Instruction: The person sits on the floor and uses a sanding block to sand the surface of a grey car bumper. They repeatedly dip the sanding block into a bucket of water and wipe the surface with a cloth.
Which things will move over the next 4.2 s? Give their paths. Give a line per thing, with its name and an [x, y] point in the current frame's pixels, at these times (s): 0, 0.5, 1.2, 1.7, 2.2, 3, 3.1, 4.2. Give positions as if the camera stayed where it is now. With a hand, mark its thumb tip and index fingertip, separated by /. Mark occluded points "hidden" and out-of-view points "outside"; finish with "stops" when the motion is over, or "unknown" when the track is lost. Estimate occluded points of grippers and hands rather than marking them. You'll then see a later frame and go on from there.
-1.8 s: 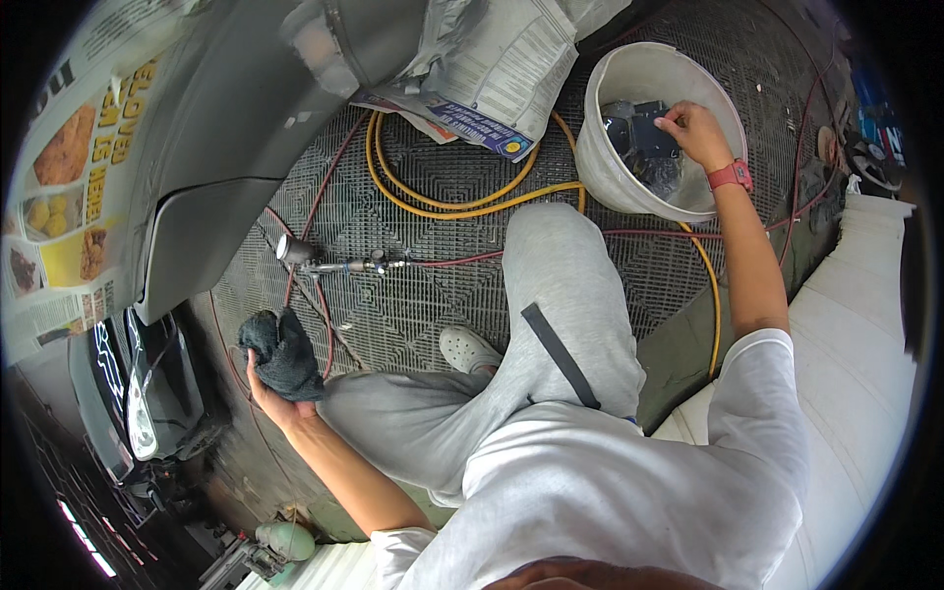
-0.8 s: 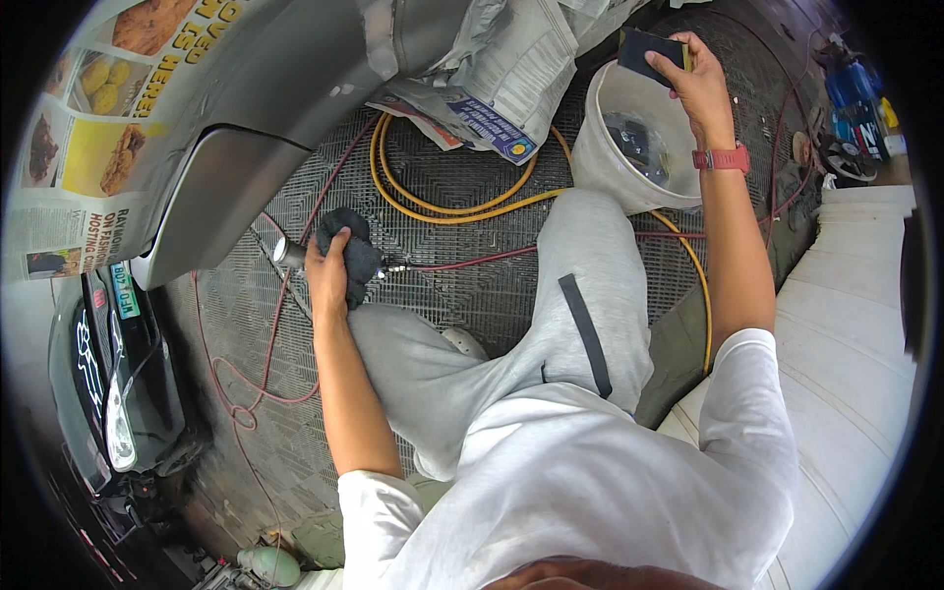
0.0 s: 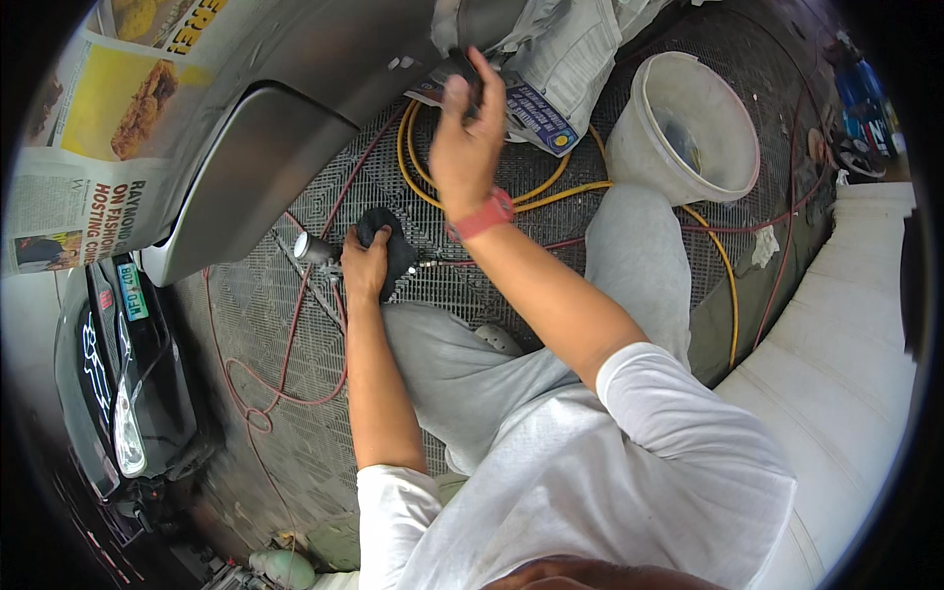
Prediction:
black and yellow sanding block: [465, 80] [397, 73] [441, 74] [460, 52] [439, 80] [425, 78] stops
dark grey cloth: [385, 248] [378, 250] [387, 239] [385, 244] [387, 245] [393, 235] [391, 233] [405, 226]
left hand: [386, 226]/[351, 225] [375, 230]/[344, 230] [385, 225]/[354, 222] [384, 226]/[357, 221] [386, 224]/[355, 220] [394, 218]/[364, 213] [394, 218]/[363, 213] [407, 211]/[374, 202]
right hand: [452, 82]/[472, 57] [375, 96]/[411, 50] [422, 65]/[437, 58] [439, 35]/[456, 43] [428, 60]/[438, 66] [410, 57]/[424, 75] [416, 53]/[429, 71] [402, 60]/[419, 72]

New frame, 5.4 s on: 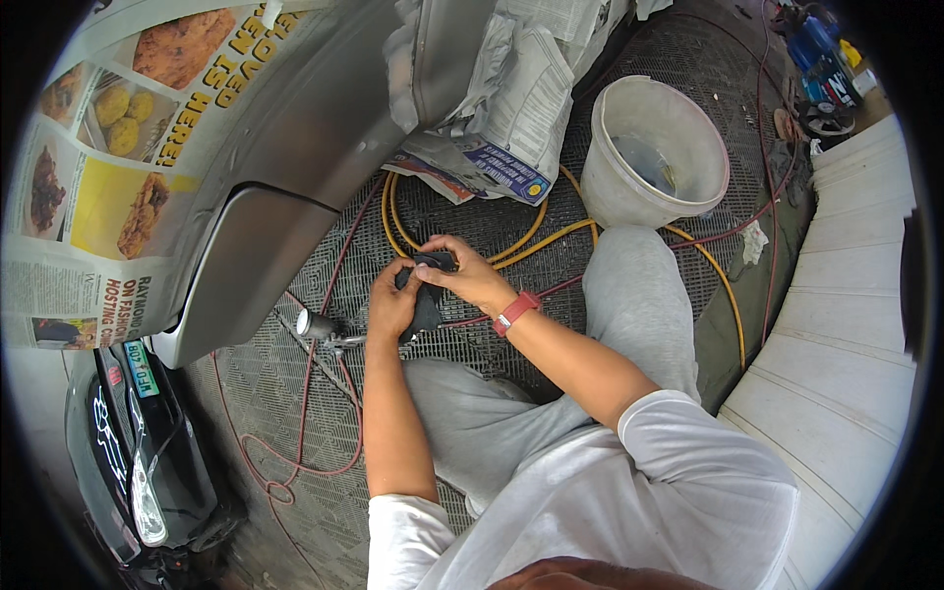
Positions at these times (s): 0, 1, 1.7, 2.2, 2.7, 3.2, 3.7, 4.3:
black and yellow sanding block: [435, 263] [404, 140] [437, 113] [463, 90] [482, 70] [459, 119] [403, 151] [416, 137]
dark grey cloth: [422, 304] [417, 305] [415, 255] [402, 237] [423, 261] [427, 264] [421, 282] [422, 289]
left hand: [426, 269]/[417, 266] [414, 275]/[401, 265] [423, 254]/[416, 248] [416, 246]/[409, 233] [405, 251]/[398, 232] [423, 249]/[420, 243] [419, 253]/[414, 248] [422, 260]/[416, 256]
right hand: [422, 261]/[427, 245] [375, 137]/[386, 149] [420, 97]/[432, 98] [440, 73]/[455, 78] [458, 56]/[473, 63] [437, 118]/[459, 109] [385, 135]/[393, 137] [387, 136]/[401, 144]

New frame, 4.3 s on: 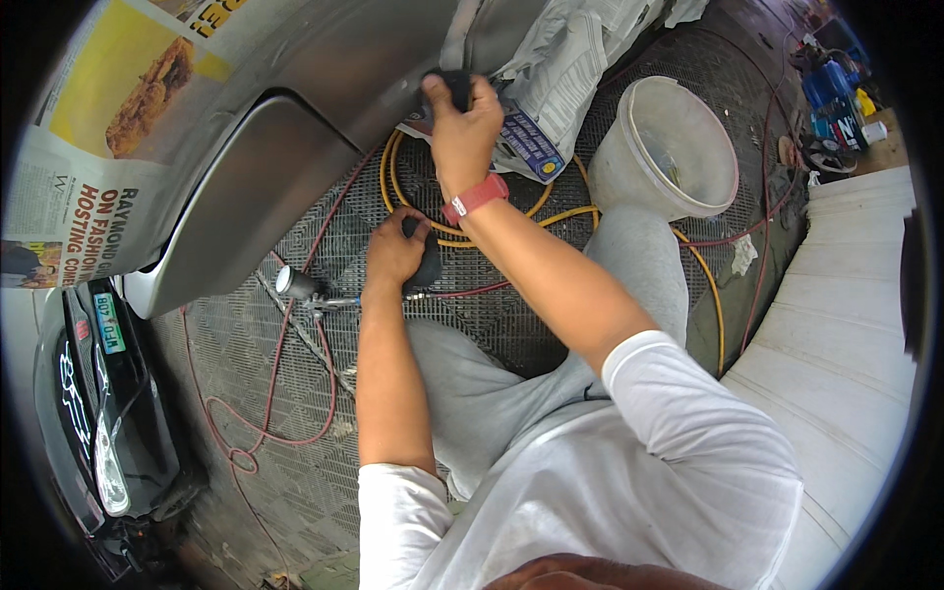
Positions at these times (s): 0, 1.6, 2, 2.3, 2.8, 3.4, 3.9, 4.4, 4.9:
black and yellow sanding block: [451, 90] [461, 209] [470, 173] [458, 82] [429, 97] [417, 109] [417, 113] [425, 107] [491, 98]
left hand: [426, 222]/[419, 218] [451, 217]/[431, 213] [446, 226]/[430, 223] [437, 226]/[422, 221] [433, 228]/[420, 220] [438, 226]/[424, 222] [440, 225]/[425, 221] stops
right hand: [422, 83]/[433, 95] [467, 186]/[461, 201] [455, 162]/[462, 159] [433, 66]/[452, 68] [410, 77]/[422, 93] [401, 84]/[413, 96] [408, 88]/[420, 98] [409, 87]/[420, 95] [474, 97]/[486, 75]

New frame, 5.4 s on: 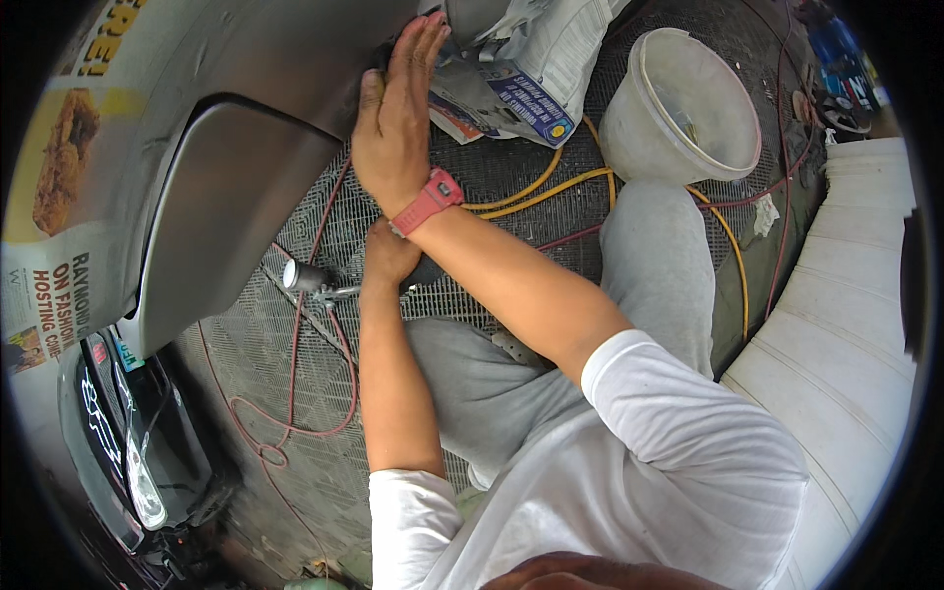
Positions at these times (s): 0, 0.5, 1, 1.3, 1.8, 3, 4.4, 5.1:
black and yellow sanding block: [395, 62] [371, 96] [376, 9] [386, 20] [548, 115] [587, 118] [581, 123] [566, 136]
dark grey cloth: [423, 267] [410, 271] [415, 264] [426, 254] [478, 146] [481, 9] [518, 26] [500, 49]
left hand: [427, 225]/[409, 207] [417, 228]/[400, 217] [420, 230]/[402, 220] [430, 213]/[415, 202] [466, 101]/[453, 100] outside outside [492, 4]/outside
right hand: [344, 119]/[395, 39] [350, 108]/[403, 36] [340, 29]/outside [366, 58]/outside [553, 106]/[535, 102] [601, 99]/[575, 100] [594, 102]/[572, 104] [573, 125]/[558, 110]

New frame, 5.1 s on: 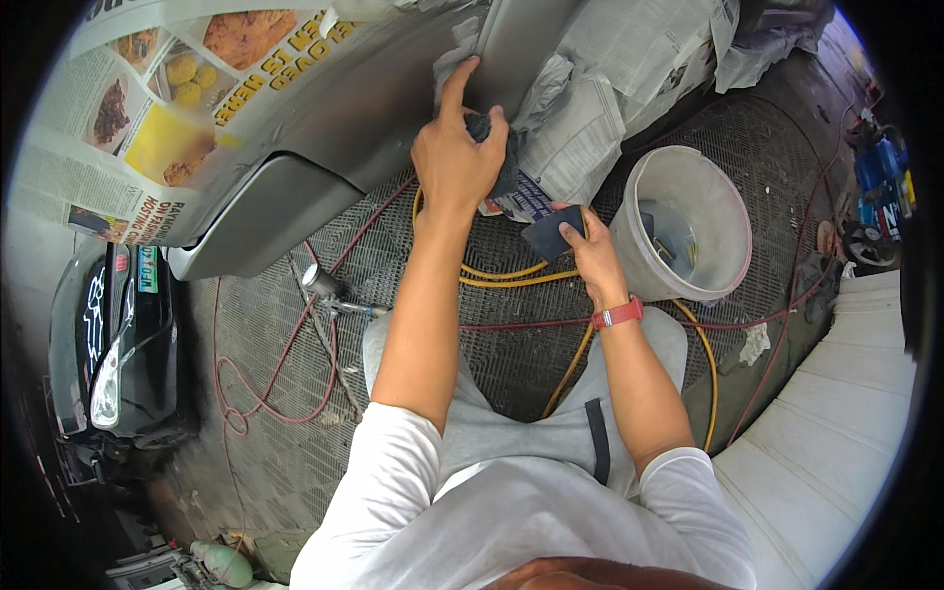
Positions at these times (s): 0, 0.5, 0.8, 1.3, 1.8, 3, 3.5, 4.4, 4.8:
black and yellow sanding block: [553, 233] [557, 217] [541, 179] [490, 113] [527, 55] [439, 82] [465, 62] [452, 79] [468, 42]
dark grey cloth: [494, 155] [469, 225] [473, 303] [459, 296] [452, 295] [436, 304] [443, 304] [447, 302] [440, 297]
left hand: [498, 116]/[467, 68] [479, 208]/[470, 164] [487, 280]/[491, 255] [475, 275]/[479, 247] [467, 269]/[471, 241] [455, 277]/[456, 253] [462, 276]/[464, 251] [467, 271]/[465, 246] [454, 274]/[457, 249]
right hand: [561, 225]/[553, 210] [540, 217]/[556, 190] [522, 169]/[529, 164] [487, 76]/[508, 80] [508, 43]/[525, 51] [452, 105]/[464, 54] [466, 86]/[481, 30] [397, 105]/[444, 57] [415, 75]/[480, 29]

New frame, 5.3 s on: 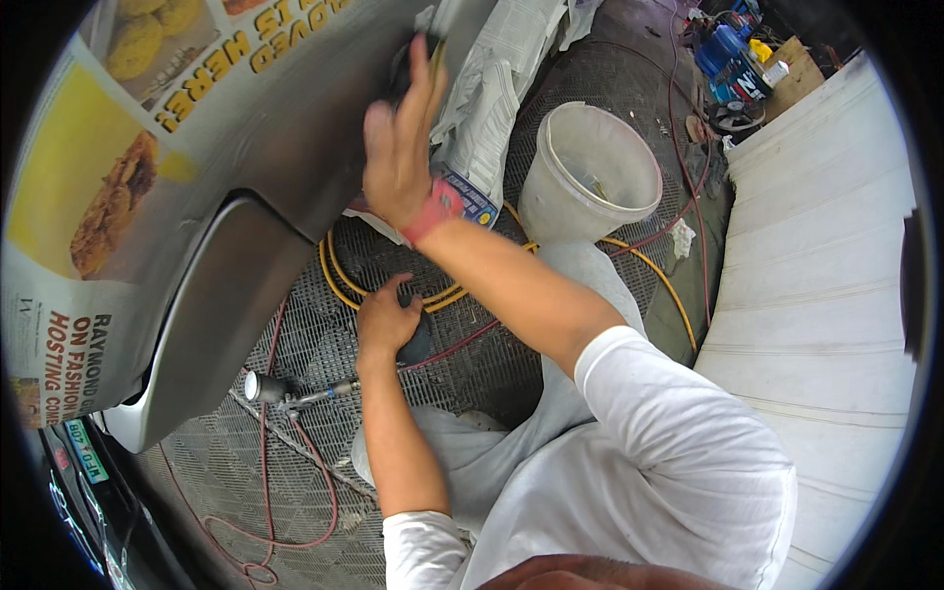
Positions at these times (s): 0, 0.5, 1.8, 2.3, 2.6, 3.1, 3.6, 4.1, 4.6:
black and yellow sanding block: [416, 62] [400, 118] hidden [548, 188] [520, 190] [559, 160] [591, 158] [538, 149] [446, 226]
dark grey cloth: [415, 333] [422, 333] [420, 429] [453, 469] [465, 464] [461, 438] [451, 338] [473, 281] [442, 292]
left hand: [417, 299]/[404, 276] [427, 297]/[416, 272] [395, 391]/[370, 367] [417, 434]/[388, 423] [432, 431]/[404, 417] [432, 407]/[405, 386] [450, 304]/[440, 283] [464, 244]/[460, 235] [429, 244]/[429, 255]
right hand: [367, 112]/[424, 44] [356, 171]/[403, 92] [564, 157]/[549, 156] [557, 193]/[553, 189] [524, 183]/[528, 185] [566, 137]/[551, 139] [596, 155]/[586, 138] [539, 148]/[523, 131] [445, 237]/[441, 223]

